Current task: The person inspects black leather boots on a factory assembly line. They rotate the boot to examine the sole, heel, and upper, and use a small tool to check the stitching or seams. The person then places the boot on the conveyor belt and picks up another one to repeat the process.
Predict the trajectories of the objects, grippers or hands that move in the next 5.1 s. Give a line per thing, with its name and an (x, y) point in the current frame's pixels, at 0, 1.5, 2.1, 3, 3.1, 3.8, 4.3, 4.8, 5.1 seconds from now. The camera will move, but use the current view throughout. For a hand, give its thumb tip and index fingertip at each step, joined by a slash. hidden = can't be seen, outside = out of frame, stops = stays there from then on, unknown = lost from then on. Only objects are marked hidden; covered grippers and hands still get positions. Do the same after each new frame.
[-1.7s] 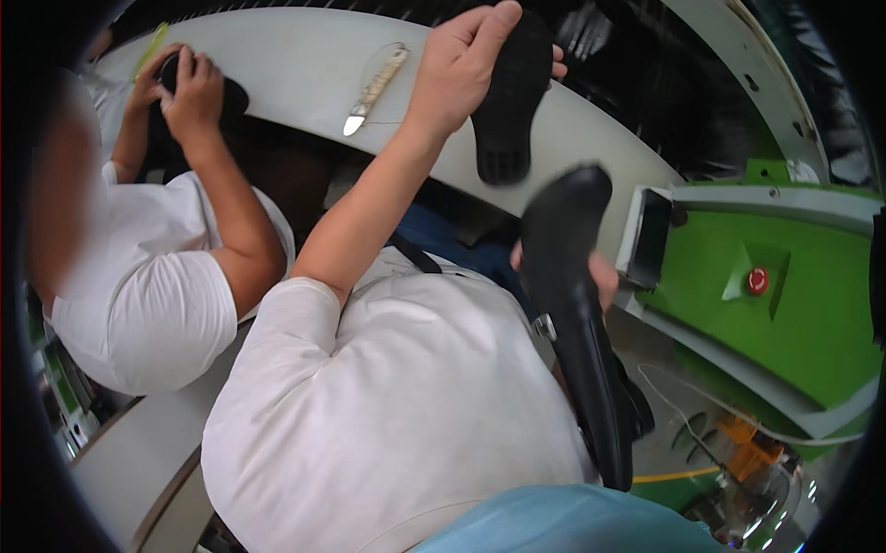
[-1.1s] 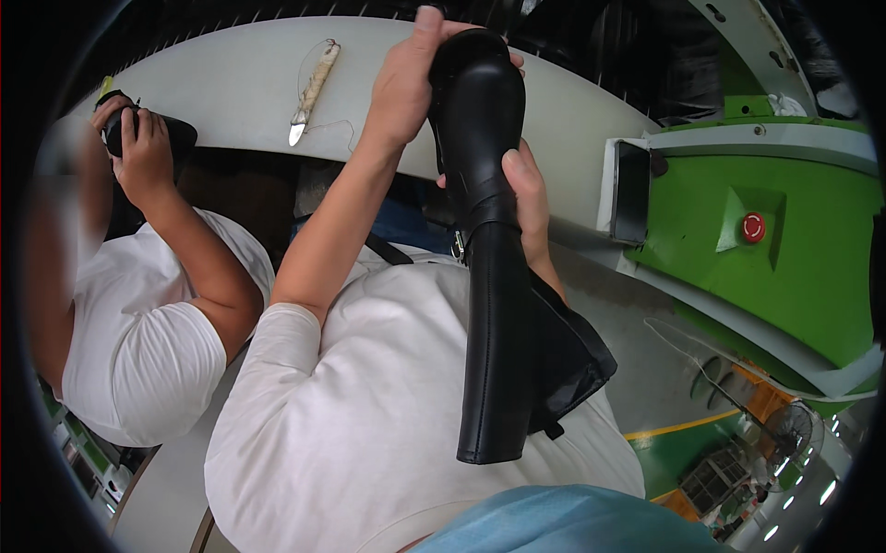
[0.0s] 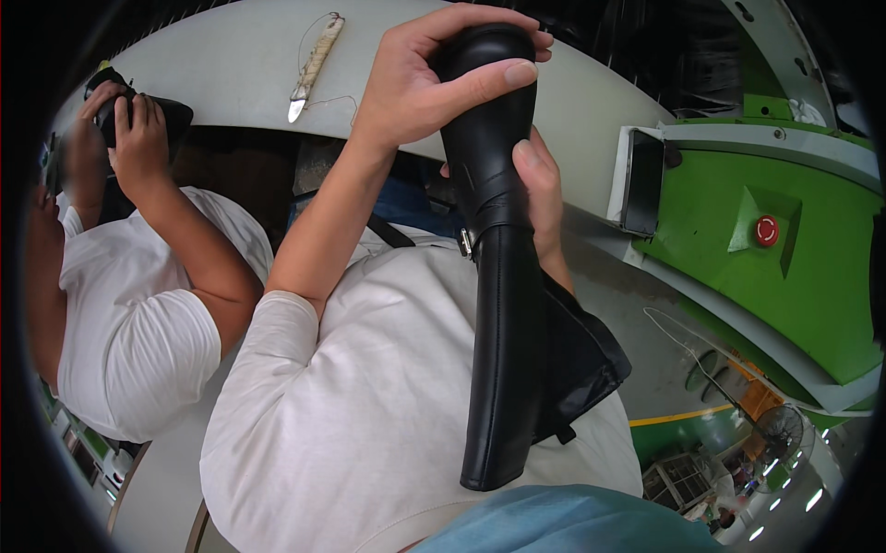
black quilted leather boot: (505, 242) (501, 247) (554, 258) (590, 277) (558, 272) (531, 261) (536, 274) stops
black rubber boot sole: (485, 29) (495, 36) (550, 61) (583, 83) (543, 73) (506, 92) (522, 128) (520, 140) (516, 144)
left hand: (526, 68)/(532, 24) (522, 94)/(537, 36) (527, 139)/(543, 57) (516, 143)/(545, 90) (524, 160)/(522, 76) (463, 141)/(442, 75) (460, 178)/(467, 102) (453, 185)/(468, 120) (453, 192)/(470, 125)
right hand: (522, 144)/(476, 118) (525, 153)/(482, 124) (577, 174)/(504, 130) (616, 186)/(535, 139) (569, 187)/(541, 127) (527, 198)/(560, 160) (547, 206)/(560, 189) (547, 214)/(557, 192) (550, 219)/(558, 190)

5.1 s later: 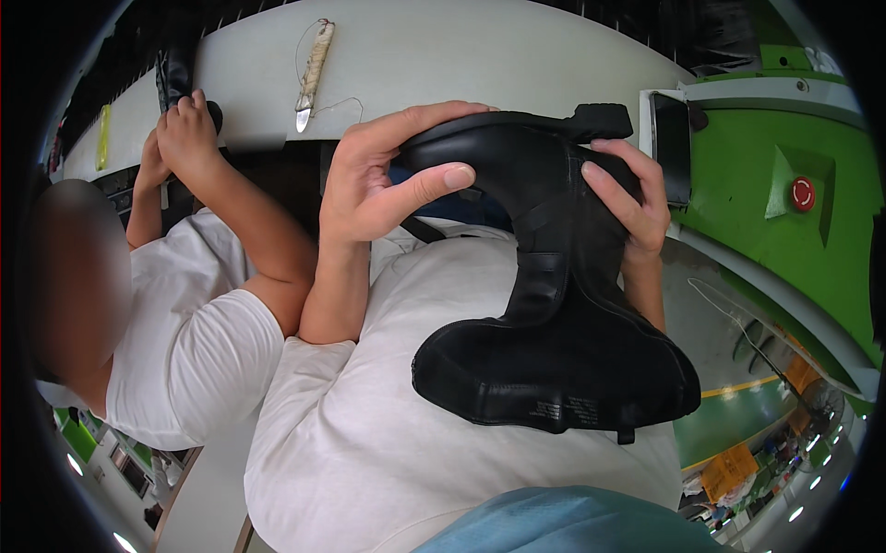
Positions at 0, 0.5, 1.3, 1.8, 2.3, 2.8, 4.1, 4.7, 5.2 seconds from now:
black quilted leather boot: (565, 263) (566, 279) (574, 266) (524, 46) (450, 45) (502, 71) (526, 57) (519, 77) (526, 101)
black rubber boot sole: (526, 123) (538, 140) (551, 135) (601, 114) (656, 93) (621, 106) (603, 90) (522, 150) (531, 150)
left hand: (465, 182)/(474, 110) (488, 158)/(507, 129) (512, 158)/(521, 128) unknown
right hand: (575, 197)/(577, 166) (583, 213)/(570, 184) (590, 202)/(580, 161) (634, 136)/(651, 75) (690, 72)/(673, 32) (663, 68)/(605, 63) (608, 53)/(603, 43) (536, 151)/(576, 99) (558, 157)/(574, 125)

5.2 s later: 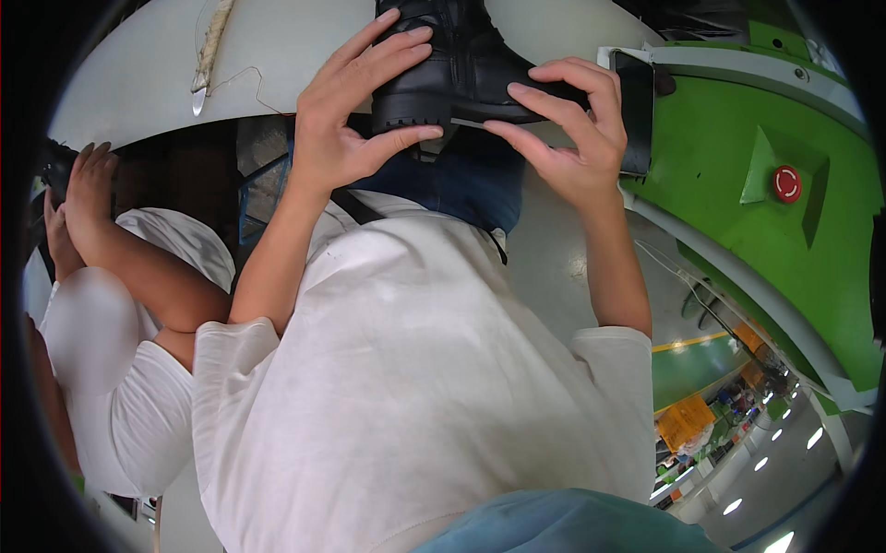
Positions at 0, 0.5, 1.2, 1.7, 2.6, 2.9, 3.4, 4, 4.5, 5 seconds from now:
black quilted leather boot: (460, 58) (461, 60) (445, 12) outside (431, 42) (446, 40) (430, 53) (431, 53) (428, 53) (439, 59)
black rubber boot sole: (464, 118) (468, 110) (452, 83) (409, 85) (453, 80) (485, 73) (476, 75) (497, 80) (498, 86) (491, 93)
small knife tool with taped handle: (210, 53) (210, 53) (210, 53) (228, 31) (650, 43) (494, 2) (469, 18) (481, 19) (489, 20) (510, 21)
left hand: (434, 124)/(434, 48) (437, 123)/(432, 46) (422, 86)/(417, 30) (221, 52)/(200, 43) (420, 87)/outside (455, 86)/(460, 0) (468, 91)/(463, 6) (462, 90)/(461, 11) (465, 93)/(467, 10) (460, 100)/(463, 24)
right hand: (498, 124)/(520, 87) (505, 123)/(532, 79) (499, 103)/(536, 46) (473, 91)/(491, 35) unknown

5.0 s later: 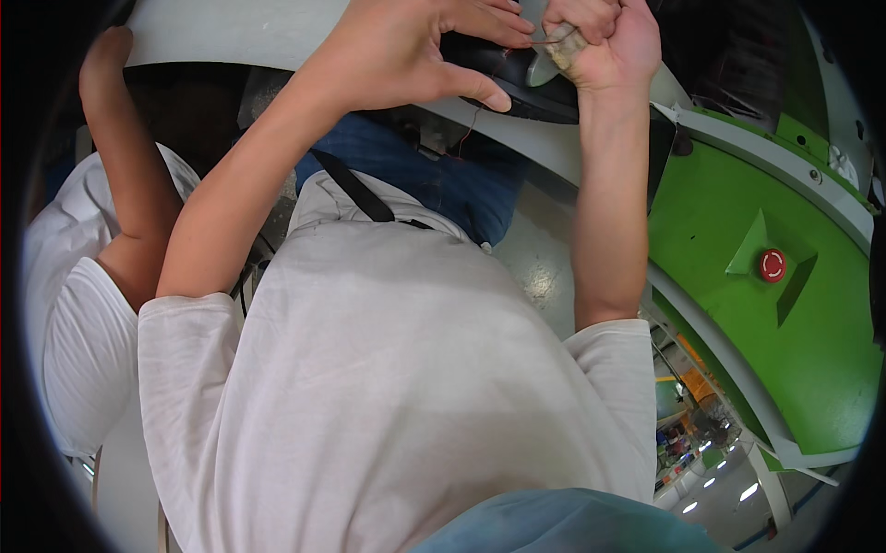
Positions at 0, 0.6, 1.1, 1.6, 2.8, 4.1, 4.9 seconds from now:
black quilted leather boot: (491, 62) (479, 40) (479, 40) (500, 58) (508, 4) (554, 35) (543, 59)
black rubber boot sole: (529, 109) (518, 108) (511, 108) (519, 110) hidden (460, 106) (469, 112)
small knife tool with taped handle: (563, 46) (552, 44) (658, 134) (716, 131) (593, 40) outside outside
left hand: (506, 109)/(530, 37) (501, 100)/(521, 36) (483, 106)/(517, 42) (510, 131)/(541, 50) (498, 133)/(530, 46) (425, 105)/(445, 42) (495, 128)/(515, 75)
right hand: outside outside (699, 89)/(646, 77) (800, 125)/(755, 90) (728, 20)/(636, 10) (514, 132)/(552, 79) (517, 130)/(542, 123)

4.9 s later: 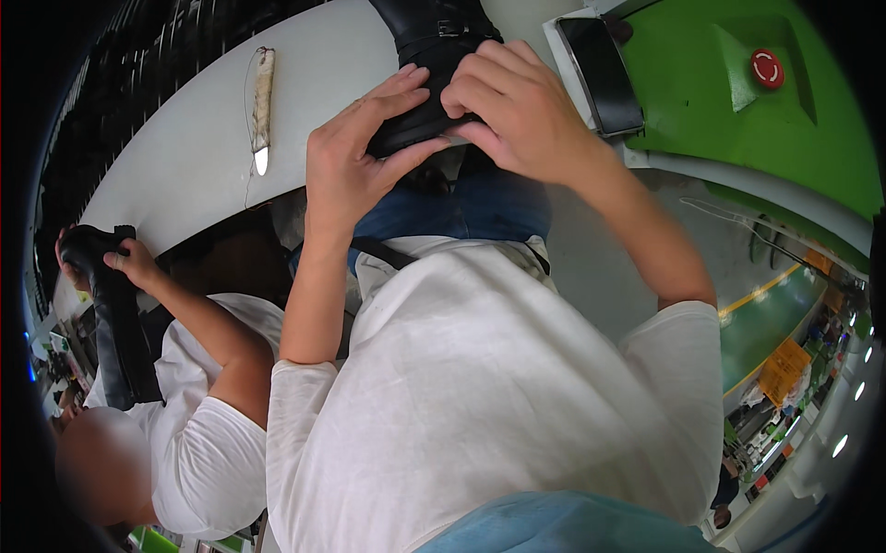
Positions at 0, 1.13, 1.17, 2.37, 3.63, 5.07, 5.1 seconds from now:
black quilted leather boot: (436, 62) (452, 41) (450, 37) (171, 248) hidden hidden hidden
black rubber boot sole: (422, 141) (456, 114) (452, 109) hidden hidden hidden hidden
left hand: (441, 141)/(419, 93) (452, 106)/(425, 80) (453, 106)/(426, 80) (427, 202)/(219, 115) unknown
right hand: (460, 129)/(464, 111) (481, 131)/(493, 85) (482, 129)/(492, 81) (361, 218)/(251, 107) outside outside outside

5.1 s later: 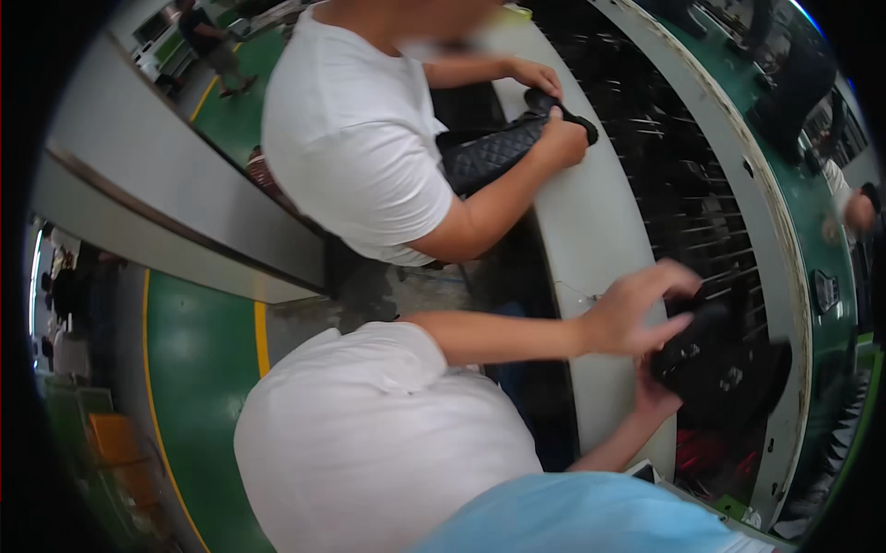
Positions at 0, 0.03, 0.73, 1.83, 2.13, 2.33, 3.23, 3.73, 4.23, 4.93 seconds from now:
black leather boot with buckles: (717, 371) (711, 388) (659, 407) (592, 432) (600, 430) (588, 426) (601, 452) (595, 445) (602, 440) (592, 453)
left hand: (704, 312)/(716, 275) (662, 353)/(678, 318) (862, 242)/(860, 232) (669, 403)/(681, 390) (680, 380)/(693, 366) (678, 369)/(692, 351) (818, 360)/(825, 337) (821, 373)/(837, 320) unknown
right hand: (694, 360)/(679, 335) (688, 370)/(675, 339) (677, 366)/(642, 333) (648, 405)/(635, 381) (679, 387)/(700, 388) (705, 394)/(728, 388) (668, 440)/(650, 398) (658, 442)/(641, 398) stops

